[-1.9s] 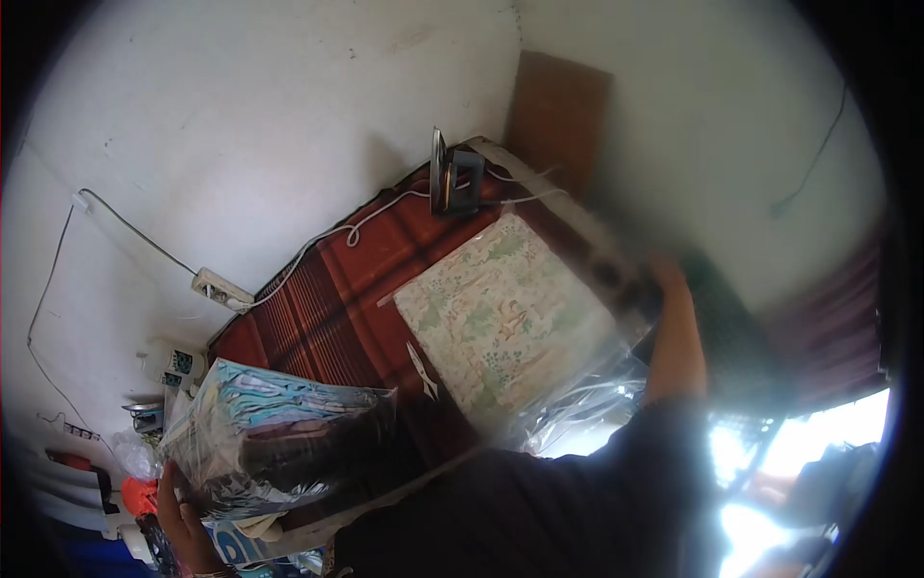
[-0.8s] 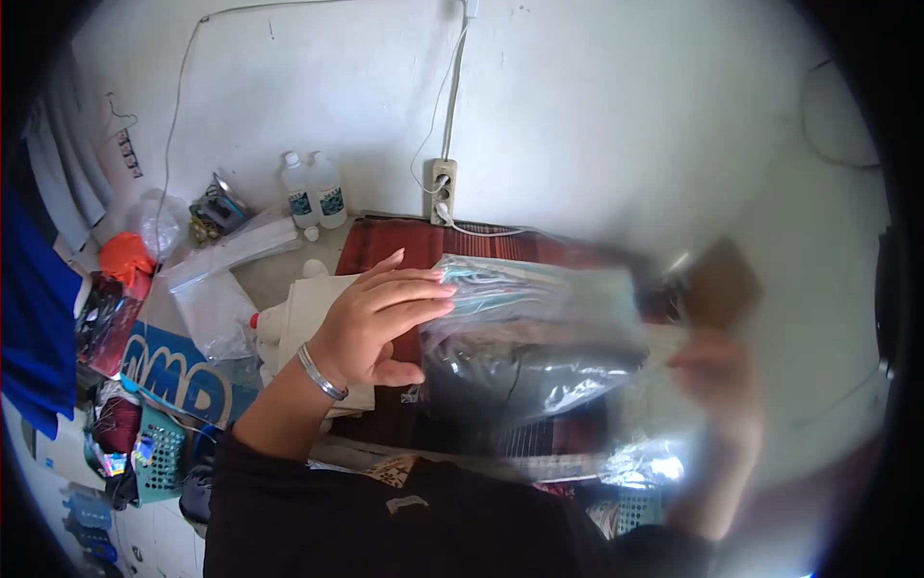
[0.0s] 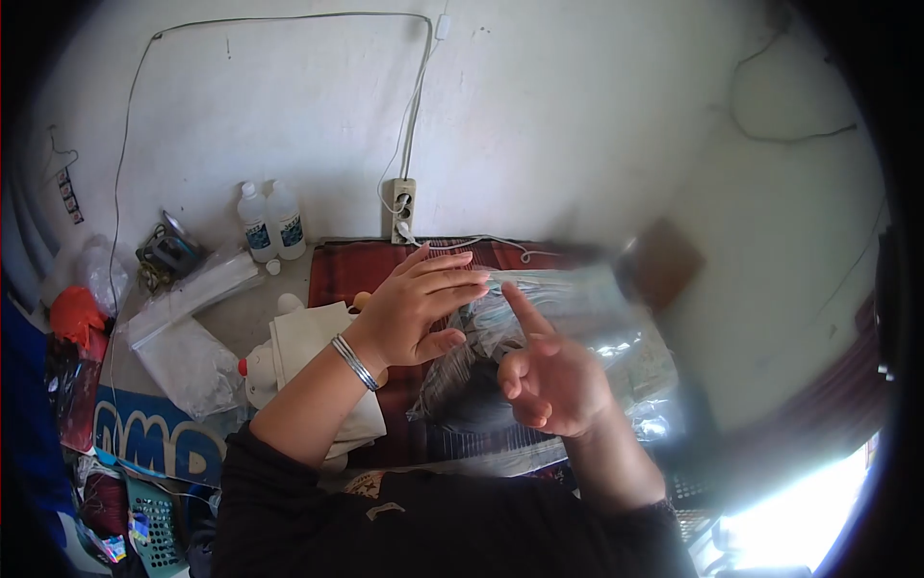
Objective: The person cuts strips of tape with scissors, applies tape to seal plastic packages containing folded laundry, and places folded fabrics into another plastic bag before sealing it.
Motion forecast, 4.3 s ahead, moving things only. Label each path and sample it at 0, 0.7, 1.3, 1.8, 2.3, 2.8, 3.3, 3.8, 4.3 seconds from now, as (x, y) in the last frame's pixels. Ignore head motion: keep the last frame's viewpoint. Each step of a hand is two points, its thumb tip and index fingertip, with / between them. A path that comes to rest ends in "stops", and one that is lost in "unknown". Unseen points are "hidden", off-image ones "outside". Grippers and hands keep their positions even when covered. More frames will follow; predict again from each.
plastic package of light blue folded laundry: (523, 347) (522, 348) (511, 353) (516, 349) (507, 344) (533, 352) (575, 367) (539, 433) (515, 399)
left hand: (471, 345)/(485, 287) (477, 325)/(480, 283) (481, 341)/(489, 302) (478, 344)/(485, 308) (483, 333)/(479, 301) (498, 346)/(499, 313) (515, 423)/(523, 368) (452, 471)/(472, 462) (455, 390)/(465, 397)
right hand: (544, 332)/(507, 287) (549, 341)/(517, 305) (520, 355)/(521, 322) (543, 344)/(565, 297) (518, 359)/(531, 314) (575, 355)/(576, 314) (624, 359)/(640, 311) (597, 413)/(562, 423) (579, 360)/(544, 371)

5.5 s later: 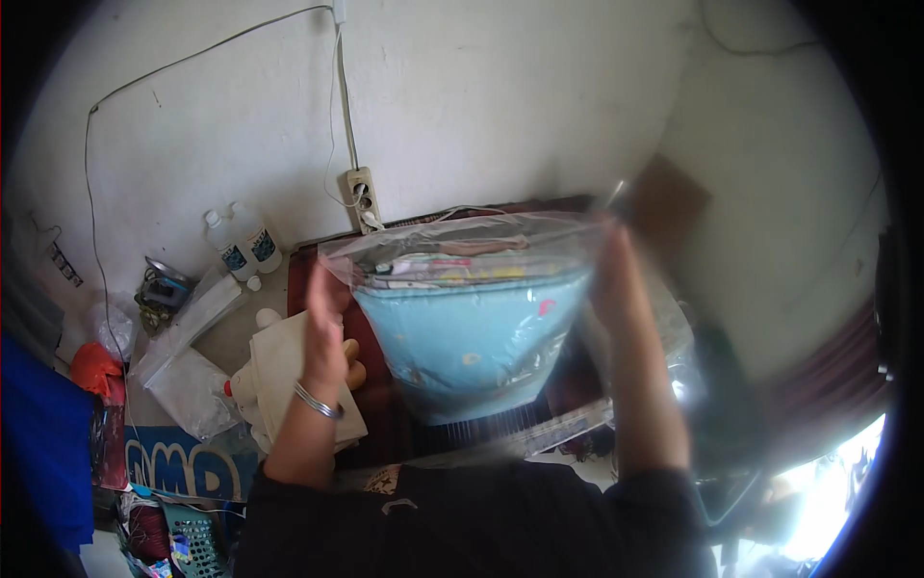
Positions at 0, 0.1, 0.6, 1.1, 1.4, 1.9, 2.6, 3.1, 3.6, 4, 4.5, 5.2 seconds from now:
plastic package of light blue folded laundry: (469, 318) (475, 324) (505, 326) (500, 328) (496, 331) (531, 331) (580, 307) (591, 298) (599, 287) (535, 314) (511, 338) (511, 336)
left hand: (328, 324)/(328, 260) (340, 272)/(319, 205) (422, 292)/(412, 272) (396, 279)/(377, 280) (548, 243)/(527, 204) (571, 212)/(554, 195) (559, 278)/(562, 240) (596, 255)/(549, 233) (599, 242)/(557, 231) (520, 258)/(535, 240) (510, 272)/(526, 247) (505, 273)/(522, 245)
right hand: (618, 232)/(592, 214) (597, 204)/(570, 202) (599, 239)/(568, 226) (596, 219)/(567, 213) (601, 220)/(567, 219) (588, 248)/(574, 220) (729, 266)/(718, 259) (691, 301)/(690, 311) (703, 286)/(705, 287) (698, 273)/(693, 265) (549, 236)/(546, 231) (543, 256)/(530, 209)

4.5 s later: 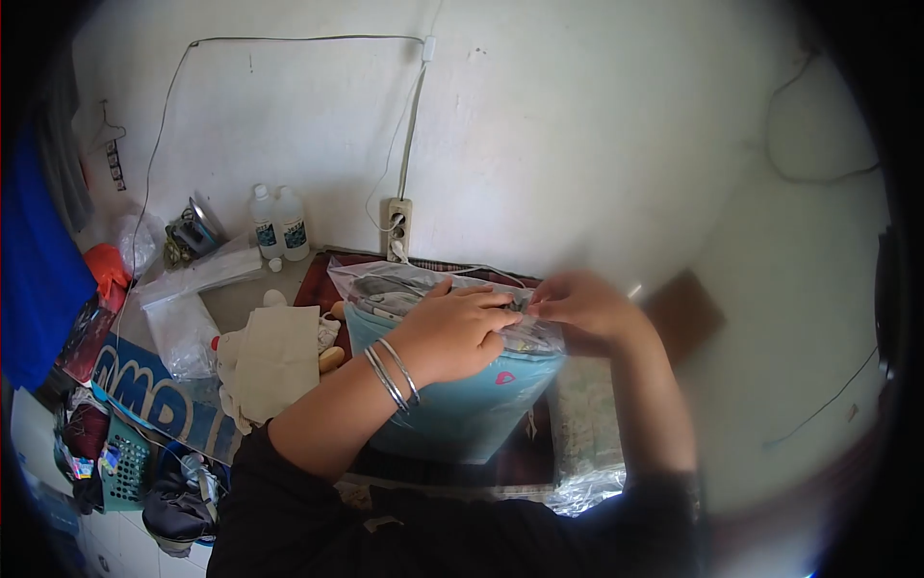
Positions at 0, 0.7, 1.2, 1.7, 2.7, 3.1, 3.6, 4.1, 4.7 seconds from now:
plastic package of light blue folded laundry: (469, 393) (470, 392) (467, 388) (425, 373) (404, 384) (409, 382) (449, 378) (460, 368) (463, 366)
left hand: (487, 336)/(511, 318) (482, 335)/(508, 316) (477, 341)/(473, 302) (334, 252)/(329, 268) (365, 267)/(378, 263) (389, 301)/(393, 276) (389, 310)/(391, 293) (396, 296)/(389, 285) (400, 303)/(395, 289)
right hand: (534, 315)/(535, 310) (522, 331)/(527, 287) (521, 288)/(513, 289) (459, 317)/(463, 269) (373, 316)/(371, 280) (405, 313)/(402, 276) (486, 351)/(486, 304) (676, 419)/(680, 422) (680, 391)/(682, 393)

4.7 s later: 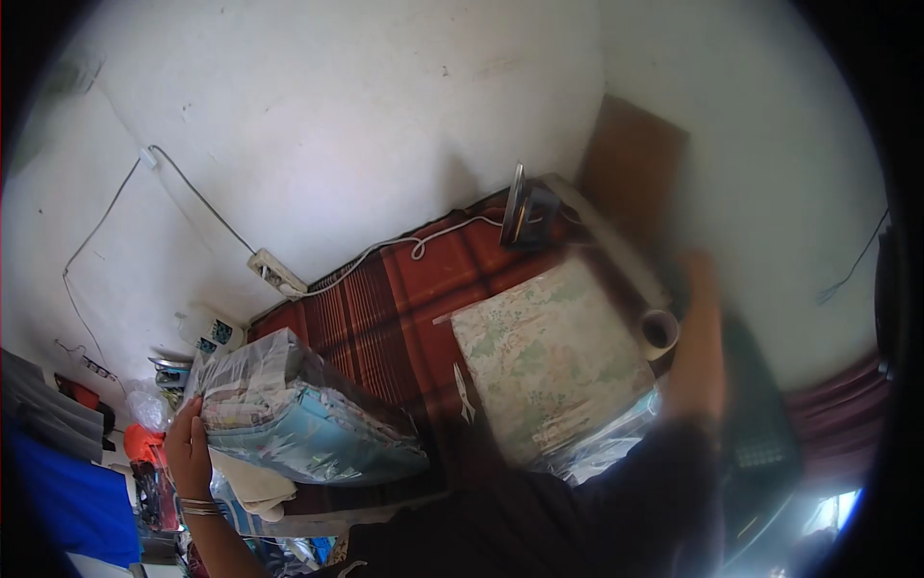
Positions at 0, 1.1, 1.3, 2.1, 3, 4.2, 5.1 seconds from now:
plastic package of light blue folded laundry: (303, 416) (205, 472) (206, 470) (201, 480) (312, 412) (234, 442) (206, 461)
left hand: (194, 418)/(197, 402) (185, 435)/(174, 415) (186, 437)/(177, 417) (174, 433)/(165, 414) (227, 409)/(225, 374) (215, 424)/(204, 396) (206, 426)/(197, 410)
right hand: (676, 256)/(682, 255) (189, 398)/(203, 384) (193, 397)/(206, 381) (201, 448)/(192, 405) (675, 280)/(686, 280) (471, 296)/(468, 276) (203, 357)/(227, 382)

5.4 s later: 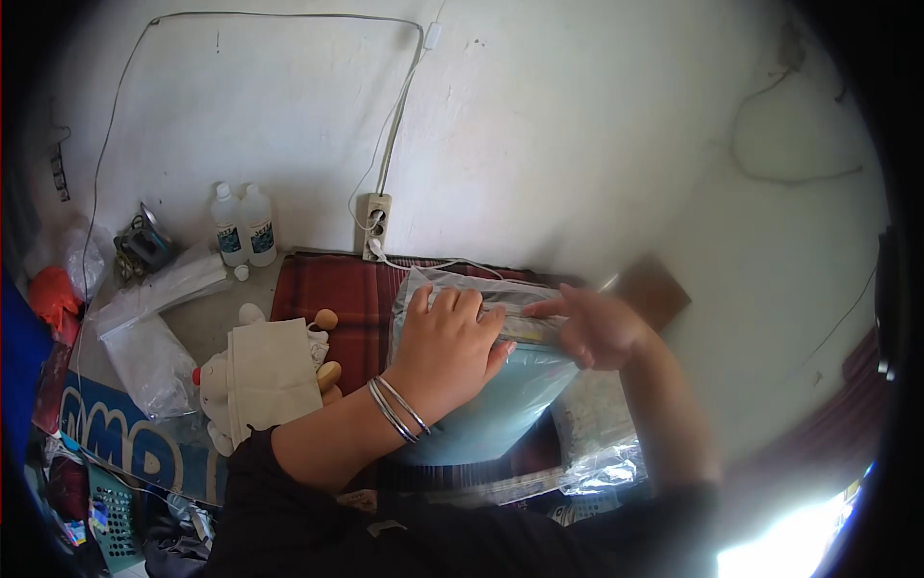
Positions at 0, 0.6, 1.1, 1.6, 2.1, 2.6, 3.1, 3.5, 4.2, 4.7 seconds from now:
plastic package of light blue folded laundry: (494, 387) (492, 386) (464, 366) (437, 386) (424, 393) (392, 348) (363, 292) stops
plastic bag of floral and checked folded fabrics: (596, 419) (596, 419) (596, 419) (596, 419) (596, 419) (596, 419) (596, 419) (596, 419) (623, 420) (672, 432)
left hand: (502, 344)/(496, 313) (502, 347)/(496, 316) (388, 349)/(399, 346) (370, 356)/(396, 376) (371, 358)/(385, 381) (227, 401)/(203, 377) (263, 417)/(244, 384) (496, 465)/(499, 449) (582, 463)/(580, 472) (643, 369)/(642, 384)
right hand: (565, 283)/(528, 314) (532, 352)/(534, 314) (544, 383)/(524, 357) (515, 371)/(486, 366) (498, 374)/(466, 372) (442, 340)/(432, 341) (458, 360)/(459, 347) (632, 446)/(643, 441) (669, 445)/(662, 451) (743, 357)/(735, 361)

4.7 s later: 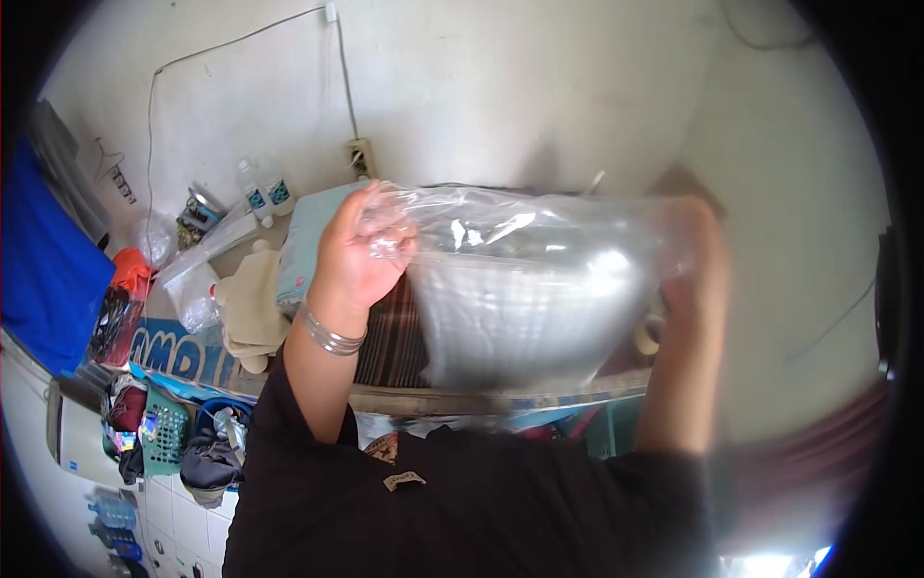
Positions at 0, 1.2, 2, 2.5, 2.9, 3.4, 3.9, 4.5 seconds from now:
plastic bag of floral and checked folded fabrics: (531, 306) (343, 304) (362, 321) (327, 276) stops
roll of clear tape: (648, 334) (650, 331) (579, 290) (426, 271) (416, 280) (411, 291) (417, 301) (412, 299)
left hand: (365, 185)/(374, 203) (217, 214)/(220, 224) (298, 266)/(265, 247) (440, 314)/(447, 292) (435, 344)/(439, 328) (432, 355)/(431, 337) (432, 363)/(427, 347) (428, 307)/(426, 298)
right hand: (694, 202)/(677, 208) (646, 348)/(657, 340) (567, 334)/(576, 315) (442, 336)/(440, 312) (452, 297)/(446, 264) (441, 319)/(437, 284) (441, 311)/(444, 299) (440, 308)/(441, 281)

